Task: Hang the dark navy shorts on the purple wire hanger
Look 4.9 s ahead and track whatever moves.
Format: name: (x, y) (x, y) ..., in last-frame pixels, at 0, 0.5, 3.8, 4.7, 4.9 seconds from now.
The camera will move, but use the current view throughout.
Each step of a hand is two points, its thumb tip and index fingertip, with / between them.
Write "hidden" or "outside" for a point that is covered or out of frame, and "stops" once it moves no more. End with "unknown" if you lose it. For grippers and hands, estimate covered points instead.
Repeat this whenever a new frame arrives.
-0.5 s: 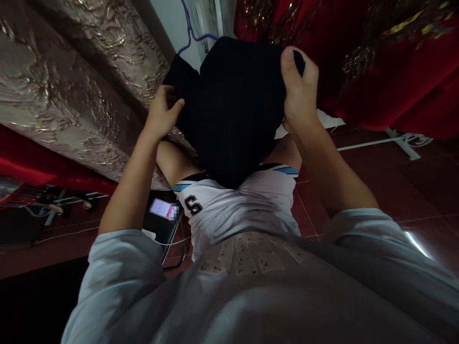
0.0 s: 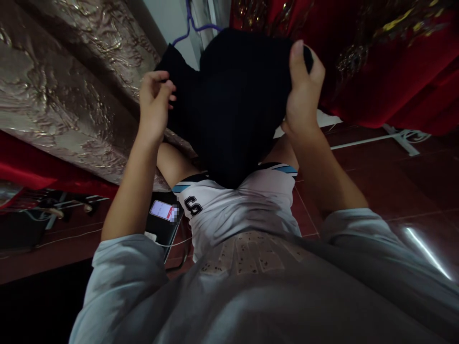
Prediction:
dark navy shorts: (233, 105) (223, 114) (231, 131) (227, 122) (226, 123)
purple wire hanger: (192, 29) (167, 49) (205, 39) (211, 40) (211, 40)
left hand: (171, 79)/(166, 76) (164, 83)/(151, 74) (218, 137)/(192, 129) (249, 152)/(244, 156) (247, 152)/(242, 156)
right hand: (298, 47)/(277, 56) (271, 25)/(266, 49) (294, 75)/(293, 77) (240, 160)/(246, 168) (240, 148)/(250, 148)

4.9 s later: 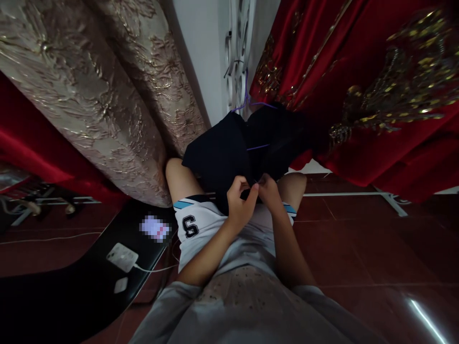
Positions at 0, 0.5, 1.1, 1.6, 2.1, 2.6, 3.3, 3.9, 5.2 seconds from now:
dark navy shorts: (240, 156) (243, 151) (243, 153) (240, 153) (245, 154) (247, 162) (262, 181) (238, 183) (232, 179)
left hand: (256, 184)/(251, 187) (238, 176)/(231, 178) (236, 190)/(235, 191) (242, 181)/(239, 172) (235, 122)/(232, 126) (214, 157)/(216, 165) (260, 169)/(260, 172) (210, 194)/(207, 197) (179, 160)/(192, 167)
right hand: (249, 178)/(256, 180) (239, 181)/(243, 193) (237, 184)/(235, 192) (249, 138)/(244, 148) (247, 155)/(243, 162) (253, 164)/(247, 167) (257, 166)/(252, 174) (251, 150)/(252, 152) (256, 145)/(261, 153)

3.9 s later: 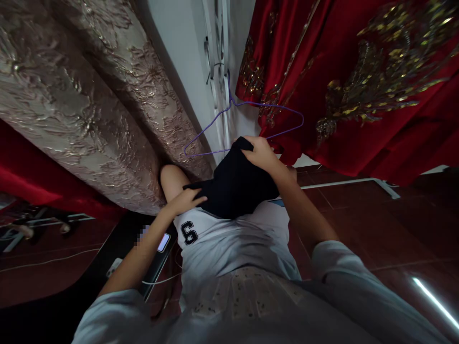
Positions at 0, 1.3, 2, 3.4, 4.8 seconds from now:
dark navy shorts: (233, 185) (227, 183) (219, 182) (233, 167) (231, 132)
purple wire hanger: (232, 109) (232, 109) (232, 109) (225, 109) (203, 40)
left hand: (207, 200)/(204, 202) (170, 170)/(184, 175) (163, 164)/(177, 164) (190, 121)/(189, 125) (150, 115)/(156, 105)
right hand: (242, 152)/(244, 153) (247, 146)/(253, 154) (240, 150)/(247, 156) (276, 132)/(272, 139) (306, 53)/(297, 70)

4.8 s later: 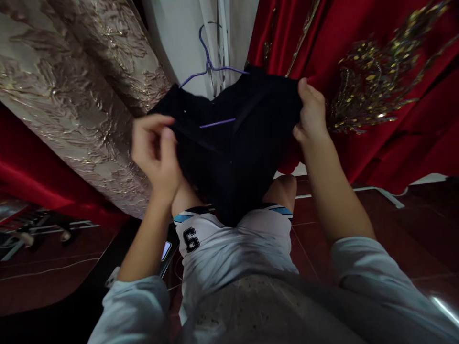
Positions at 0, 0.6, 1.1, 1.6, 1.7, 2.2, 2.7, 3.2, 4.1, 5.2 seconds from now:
dark navy shorts: (233, 143) (231, 158) (231, 160) (225, 158) (225, 158) (228, 161) (230, 171) (231, 196) (221, 180) (215, 177)
purple wire hanger: (210, 72) (219, 100) stops
left hand: (165, 130)/(170, 122) (223, 176)/(224, 172) (226, 186)/(217, 185) (238, 189)/(238, 190) (245, 190)/(245, 191) (222, 125)/(222, 125) (195, 166)/(198, 165) (209, 169)/(222, 167) (181, 167)/(176, 174) (189, 123)/(188, 122)
right hand: (297, 79)/(290, 91) (258, 170)/(262, 177) (232, 181)/(236, 193) (234, 127)/(231, 141) (234, 115)/(231, 134) (231, 139)/(231, 149) (236, 172)/(236, 178) (223, 182)/(222, 182) (224, 141)/(227, 143) (244, 152)/(245, 149)

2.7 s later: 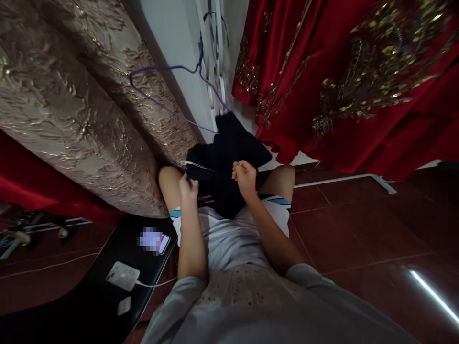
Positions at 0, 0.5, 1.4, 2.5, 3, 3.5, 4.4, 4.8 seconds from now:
dark navy shorts: (227, 162) (228, 188) (217, 172) (210, 169) (237, 143) (229, 147) (186, 196) (225, 135)
purple wire hanger: (197, 75) (197, 75) (197, 75) (212, 84) (207, 76) (209, 79) (188, 136) (244, 53)
left hand: (189, 158)/(193, 157) (203, 161)/(217, 158) (174, 160)/(169, 167) (179, 110)/(177, 108) (182, 94)/(176, 101) (180, 108)/(173, 111) (222, 128)/(226, 122) (177, 145)/(187, 141)
right hand: (233, 163)/(233, 170) (219, 175)/(218, 174) (219, 130)/(223, 132) (241, 141)/(242, 138) (281, 100)/(280, 109) unknown

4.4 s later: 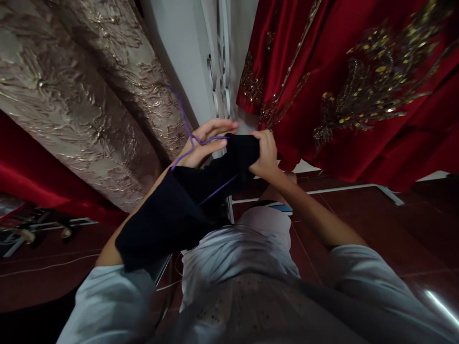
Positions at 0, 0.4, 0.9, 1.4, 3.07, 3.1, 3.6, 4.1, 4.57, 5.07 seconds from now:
dark navy shorts: (190, 199) (229, 142) (235, 156) (230, 156) (241, 156) (241, 158) (239, 191) (228, 179) (217, 172) (241, 153)
purple wire hanger: (195, 143) (249, 71) (231, 97) (231, 97) (231, 97) (231, 97) (231, 97) (231, 97) (233, 99) (228, 93)
left hand: (227, 136)/(230, 131) (183, 151)/(192, 147) (200, 174)/(193, 167) (198, 183)/(188, 176) (190, 158)/(197, 160) (193, 159)/(199, 162) (229, 173)/(241, 166) (197, 181)/(195, 183) (191, 123)/(191, 117) (187, 103)/(185, 103)
right hand: (244, 156)/(247, 138) (286, 123)/(299, 106) (277, 149)/(289, 135) (233, 183)/(236, 194) (238, 166)/(234, 172) (238, 167)/(235, 170) (236, 180)/(238, 183) (244, 137)/(246, 141) (247, 144)/(249, 149) (293, 109)/(290, 117)

